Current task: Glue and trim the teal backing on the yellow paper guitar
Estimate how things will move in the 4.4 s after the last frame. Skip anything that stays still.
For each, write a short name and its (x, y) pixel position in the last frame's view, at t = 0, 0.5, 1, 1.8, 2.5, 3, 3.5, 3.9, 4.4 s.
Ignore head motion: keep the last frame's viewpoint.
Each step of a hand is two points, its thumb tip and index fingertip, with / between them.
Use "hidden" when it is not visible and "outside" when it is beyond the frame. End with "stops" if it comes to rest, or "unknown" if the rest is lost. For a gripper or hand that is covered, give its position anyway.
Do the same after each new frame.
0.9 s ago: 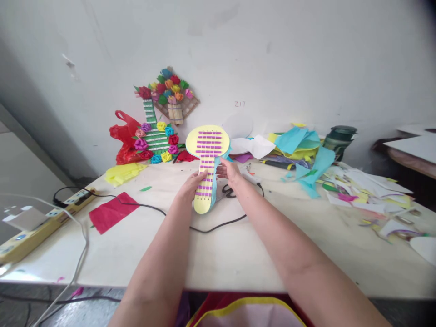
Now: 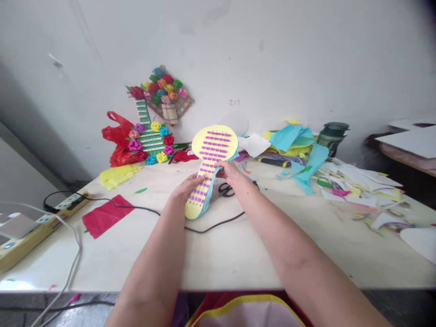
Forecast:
yellow paper guitar with teal backing: (209, 165) (212, 161) (212, 157) (197, 160) (196, 164) (193, 165) (189, 166) stops
black-handled scissors: (220, 192) (220, 192) (220, 192) (220, 192) (220, 192) (220, 192) (214, 198) (210, 189) (227, 170)
white hot glue gun: (242, 171) (242, 171) (242, 171) (242, 171) (243, 173) (248, 178) stops
left hand: (206, 177)/(210, 177) (194, 170)/(205, 175) (211, 168)/(213, 164) (189, 168)/(190, 166) (188, 171)/(188, 170) (185, 171)/(185, 170) (181, 172)/(182, 170) (178, 172)/(179, 170) (177, 172)/(177, 171)
right hand: (214, 164)/(214, 161) (218, 160)/(220, 157) (217, 158)/(220, 157) (205, 171)/(206, 172) (246, 179)/(245, 173) (233, 181)/(230, 176) (221, 197)/(216, 195) (215, 191)/(211, 191) (219, 160)/(223, 170)

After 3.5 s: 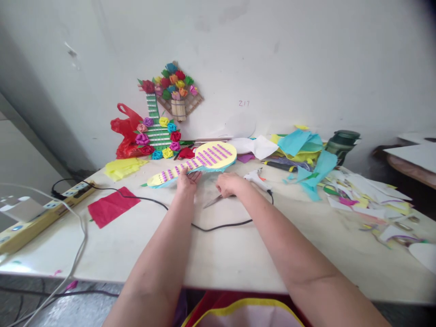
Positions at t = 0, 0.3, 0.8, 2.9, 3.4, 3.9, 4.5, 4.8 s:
yellow paper guitar with teal backing: (196, 163) (193, 163) (193, 163) (195, 160) (191, 166) (192, 166) (190, 165) (183, 163)
black-handled scissors: (221, 196) (216, 187) (235, 170) (228, 178) (224, 174) (218, 175) (212, 173) (212, 172)
right hand: (226, 196)/(221, 194) (221, 190)/(217, 189) (226, 159)/(229, 170) (218, 162)/(220, 160) (218, 158)/(218, 168) (212, 173)/(214, 180) (211, 167)/(209, 176) (213, 183)/(204, 175)

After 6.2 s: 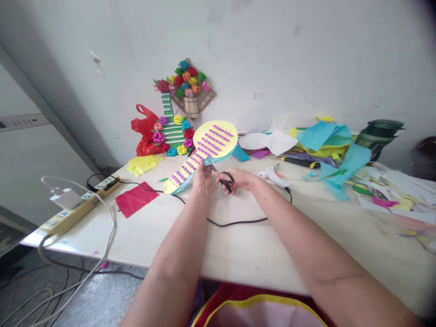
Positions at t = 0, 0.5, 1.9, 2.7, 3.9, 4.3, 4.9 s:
yellow paper guitar with teal backing: (201, 155) (202, 155) (200, 154) (198, 154) (209, 160) stops
black-handled scissors: (219, 175) (219, 175) (219, 173) (218, 174) (236, 177) (238, 179) (231, 183)
right hand: (214, 172)/(218, 182) (212, 171)/(214, 181) (211, 178)/(219, 180) (210, 180)/(218, 181) (232, 185)/(235, 183) (230, 187)/(238, 185) (233, 175)/(237, 179)

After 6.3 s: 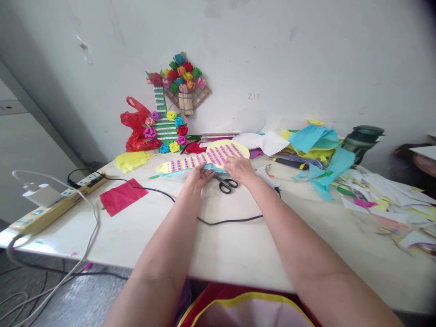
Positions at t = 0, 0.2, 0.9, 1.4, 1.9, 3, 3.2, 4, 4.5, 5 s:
left hand: (204, 164)/(205, 162) (203, 164)/(205, 161) (203, 165)/(205, 161) (205, 166)/(206, 161) (205, 167)/(207, 162) (202, 166)/(204, 164) (208, 170)/(208, 165) (214, 167)/(214, 164) stops

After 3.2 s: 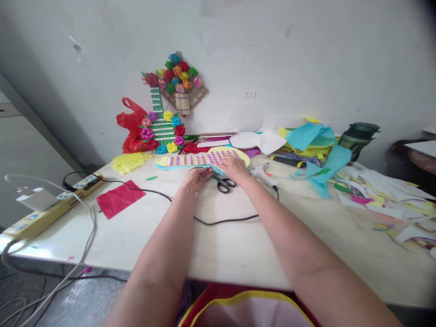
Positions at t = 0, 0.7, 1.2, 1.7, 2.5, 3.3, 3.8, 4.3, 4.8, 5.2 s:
yellow paper guitar with teal backing: (206, 159) (206, 157) (205, 156) (204, 158) (204, 158) (204, 160) (204, 166) stops
left hand: (206, 170)/(206, 165) (211, 167)/(211, 164) (211, 167)/(211, 164) (213, 165)/(210, 164) (216, 165)/(213, 170) (215, 166)/(215, 164) (216, 170)/(219, 167) (217, 171)/(219, 172) (217, 170)/(218, 169) (216, 169)/(216, 168)

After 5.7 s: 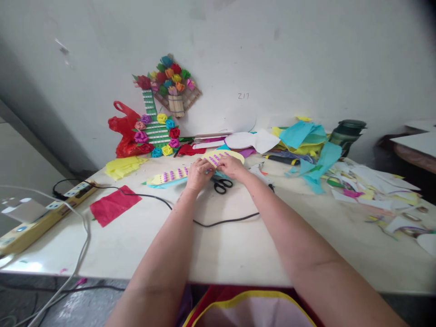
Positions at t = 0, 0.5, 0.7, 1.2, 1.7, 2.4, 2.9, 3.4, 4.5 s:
yellow paper guitar with teal backing: (200, 167) (200, 169) (201, 170) (200, 169) (197, 167) (195, 165) (192, 165) stops
black-handled scissors: (218, 183) (218, 183) (218, 183) (218, 183) (213, 181) (213, 184) (216, 180) (236, 164) hidden
left hand: (213, 171)/(214, 171) (213, 171)/(214, 171) (212, 170)/(214, 171) (209, 167)/(210, 168) (204, 165)/(205, 166) (204, 163)/(205, 165) (203, 164)/(204, 163) stops
right hand: (218, 167)/(217, 168) (217, 167)/(216, 170) (216, 167)/(216, 170) (225, 155)/(228, 160) (217, 187)/(216, 182) (220, 188)/(215, 183) (224, 182)/(215, 183) (213, 171)/(215, 161) (214, 161)/(217, 160)

